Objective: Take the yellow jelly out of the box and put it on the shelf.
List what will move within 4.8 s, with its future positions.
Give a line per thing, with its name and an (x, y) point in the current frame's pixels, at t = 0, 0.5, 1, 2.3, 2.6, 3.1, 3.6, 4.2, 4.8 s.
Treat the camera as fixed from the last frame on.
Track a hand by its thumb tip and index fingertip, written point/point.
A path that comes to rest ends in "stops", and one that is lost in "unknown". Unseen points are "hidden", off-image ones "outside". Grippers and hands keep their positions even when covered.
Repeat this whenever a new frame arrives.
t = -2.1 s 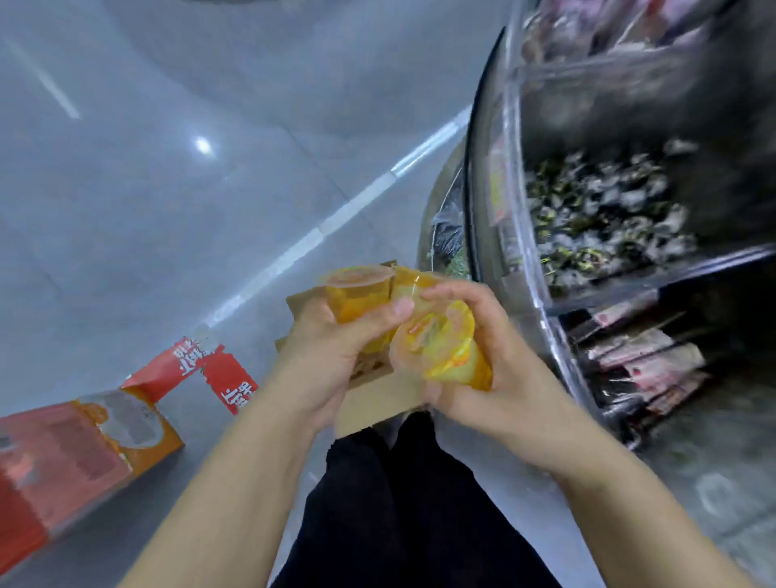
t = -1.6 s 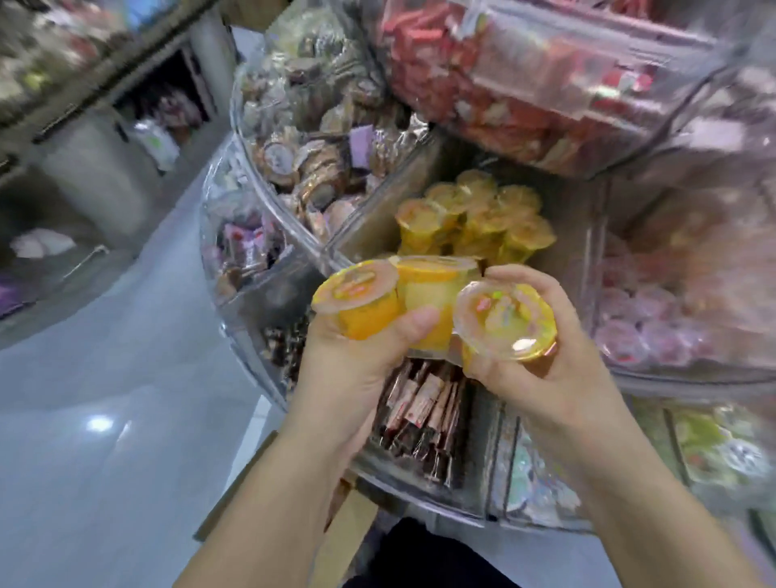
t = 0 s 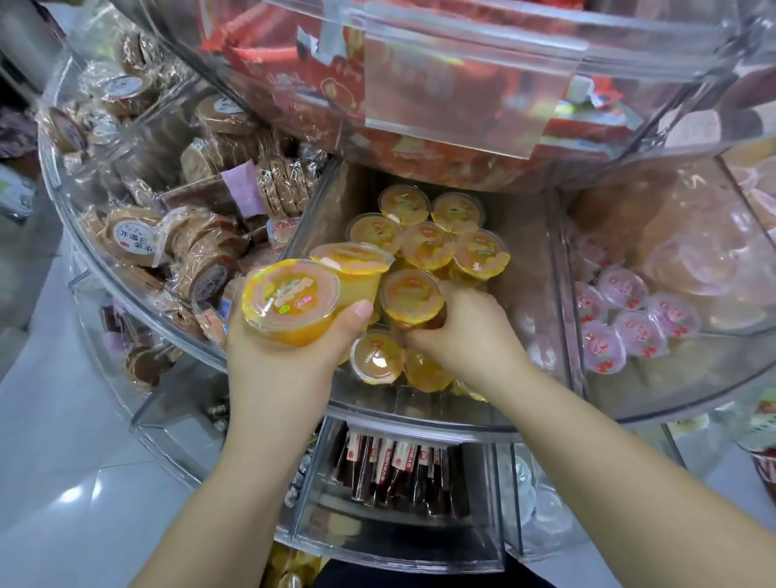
yellow jelly cup: (291, 303) (338, 310) (384, 318) (363, 284) (363, 286) (338, 269) (322, 333) (338, 337) (327, 332)
yellow jelly cup: (352, 272) (402, 286) (455, 302) (476, 308) stops
right hand: (390, 326)/(403, 295) (389, 323)/(412, 294) (442, 349)/(448, 245) (477, 333)/(481, 300) (482, 333)/(489, 294) (477, 349)/(486, 299) (319, 381)/(322, 323) (341, 365)/(342, 319) (332, 351)/(322, 324)

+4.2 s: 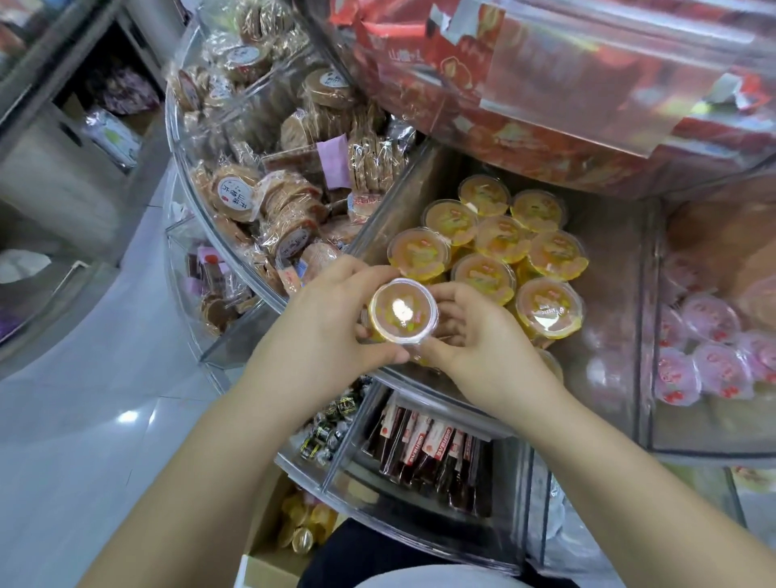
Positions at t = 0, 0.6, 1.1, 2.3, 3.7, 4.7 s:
yellow jelly cup: (403, 313) (391, 307) (386, 299) hidden hidden hidden
yellow jelly cup: hidden hidden hidden (271, 565) outside (448, 352)
yellow jelly cup: hidden hidden hidden hidden (222, 570) (550, 358)
left hand: (416, 355)/(412, 273) (387, 317)/(389, 270) (375, 306)/(378, 285) (281, 581)/(278, 567) outside/(146, 561) (502, 386)/(472, 290)
right hand: (401, 340)/(410, 296) (394, 326)/(386, 299) (400, 312)/(390, 292) (325, 526)/(324, 521) outside/(207, 535) (519, 399)/(513, 305)

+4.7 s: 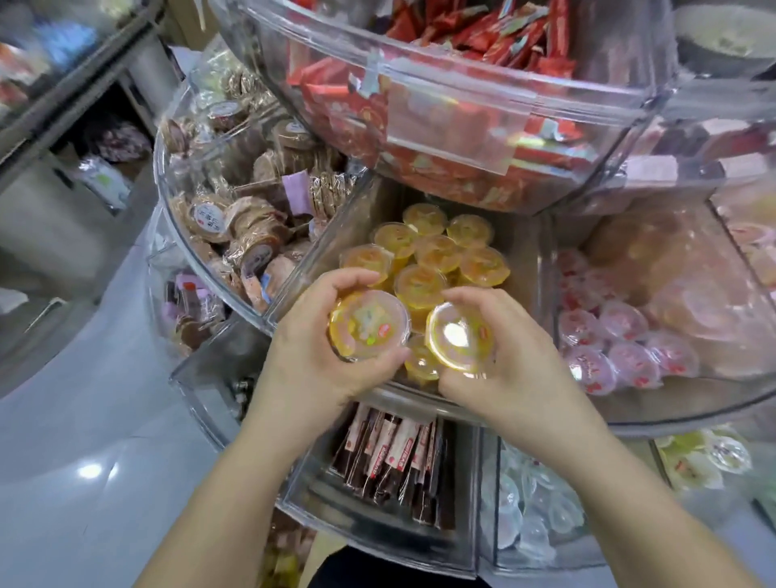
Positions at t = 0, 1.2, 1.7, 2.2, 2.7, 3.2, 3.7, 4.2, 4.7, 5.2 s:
yellow jelly cup: (369, 326) (393, 322) (388, 326) (386, 318) (374, 312) hidden hidden hidden hidden hidden
yellow jelly cup: (461, 337) (447, 346) (445, 343) stops
yellow jelly cup: hidden hidden hidden hidden hidden hidden hidden hidden outside (106, 534)
yellow jelly cup: hidden hidden hidden hidden hidden hidden hidden hidden (258, 534) (174, 540)
left hand: (413, 353)/(387, 276) (390, 356)/(388, 295) (379, 356)/(400, 303) (383, 344)/(381, 298) (336, 318)/(342, 294) outside (274, 557)/(271, 562) (284, 548)/(282, 561) (237, 580)/(215, 580) (151, 553)/(114, 519)
right hand: (438, 374)/(429, 294) (429, 374)/(426, 316) (429, 380)/(434, 328) (422, 377)/(430, 327) (425, 342)/(422, 320) outside (282, 535)/(282, 532) (250, 557)/(263, 531) (249, 548)/(251, 517) outside/(159, 497)

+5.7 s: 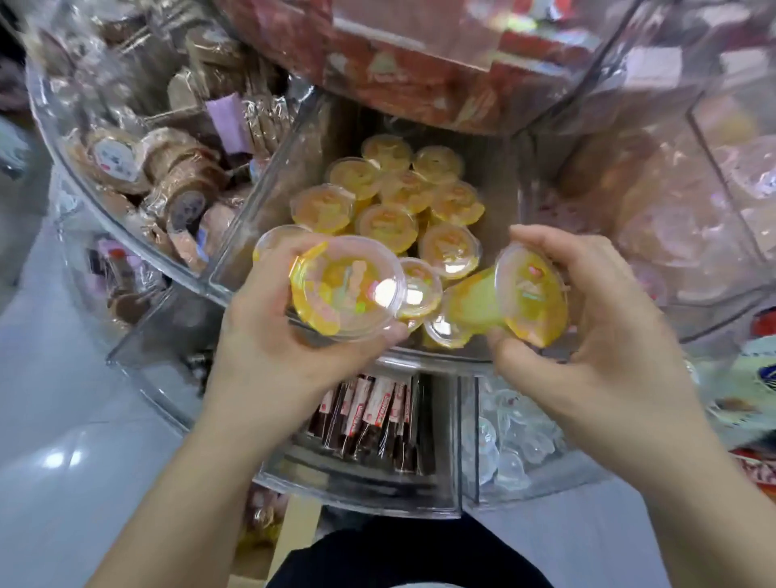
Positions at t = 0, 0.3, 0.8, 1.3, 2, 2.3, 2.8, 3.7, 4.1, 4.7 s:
yellow jelly cup: (348, 287) (381, 260) (396, 267) (399, 269) (396, 266) (396, 267) (397, 266) (334, 167) (316, 173) (320, 171)
yellow jelly cup: (515, 297) (488, 289) (466, 308) (470, 305) (468, 306) (470, 303) (472, 296) hidden hidden hidden
left hand: (408, 327)/(369, 248) (430, 296)/(399, 241) (431, 305)/(420, 257) (431, 307)/(415, 258) (427, 302)/(415, 257) (425, 301)/(413, 256) (428, 302)/(415, 257) (360, 201)/(336, 136) (293, 217)/(273, 120) (292, 212)/(277, 123)
right hand: (488, 339)/(497, 234) (485, 326)/(465, 260) (466, 359)/(451, 271) (463, 330)/(459, 268) (455, 346)/(450, 278) (457, 333)/(450, 273) (474, 331)/(475, 264) (336, 211)/(329, 150) (310, 215)/(311, 153) (306, 213)/(309, 136)

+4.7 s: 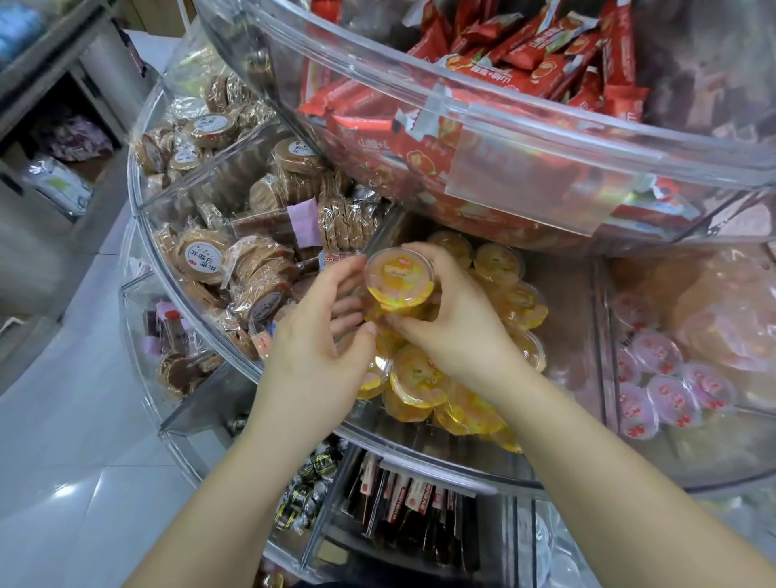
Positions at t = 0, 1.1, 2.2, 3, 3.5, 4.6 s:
yellow jelly cup: hidden hidden (261, 571) (271, 575) outside (381, 459)
yellow jelly cup: hidden hidden (296, 536) (296, 550) outside (604, 425)
left hand: (372, 323)/(375, 254) outside (271, 565)/(249, 581) (280, 571)/(268, 575) outside (479, 469)/(444, 408)
right hand: (382, 319)/(391, 251) outside (301, 530)/(274, 519) (297, 562)/(292, 546) outside (562, 453)/(578, 343)

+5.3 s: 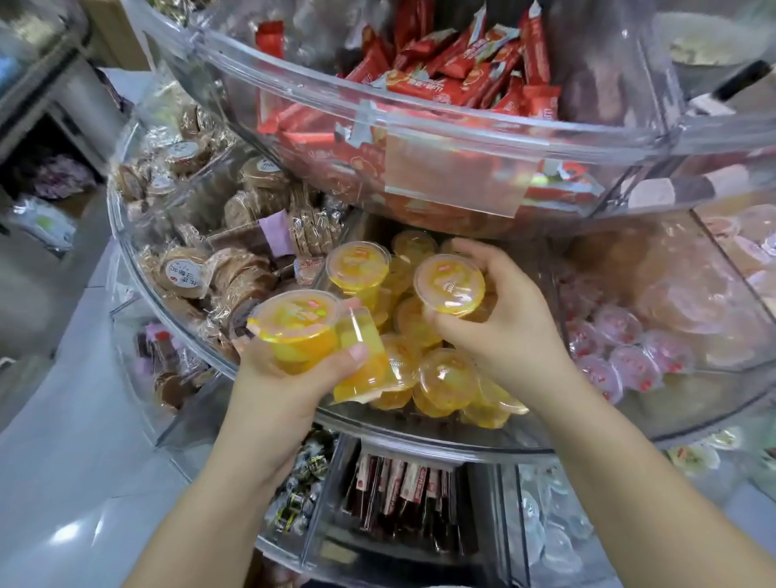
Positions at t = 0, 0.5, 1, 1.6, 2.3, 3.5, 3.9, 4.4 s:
yellow jelly cup: (297, 329) (300, 328) (307, 326) (320, 326) (405, 335) (384, 325) (385, 334) (374, 333)
yellow jelly cup: (361, 356) (359, 356) (364, 358) (379, 358) (494, 374) (527, 344) (523, 314) (498, 305)
yellow jelly cup: (450, 287) (440, 292) (437, 290) stops
left hand: (363, 357)/(350, 305) (362, 356)/(352, 306) (371, 358)/(359, 303) (385, 356)/(373, 301) (466, 346)/(475, 324) (463, 344)/(429, 315) (433, 333)/(428, 331) (431, 344)/(419, 334)
right hand: (425, 315)/(443, 239) (428, 329)/(431, 251) (408, 325)/(435, 247) (422, 329)/(465, 235) (459, 400)/(466, 334) (546, 324)/(493, 311) (519, 330)/(505, 273) (474, 340)/(477, 253)

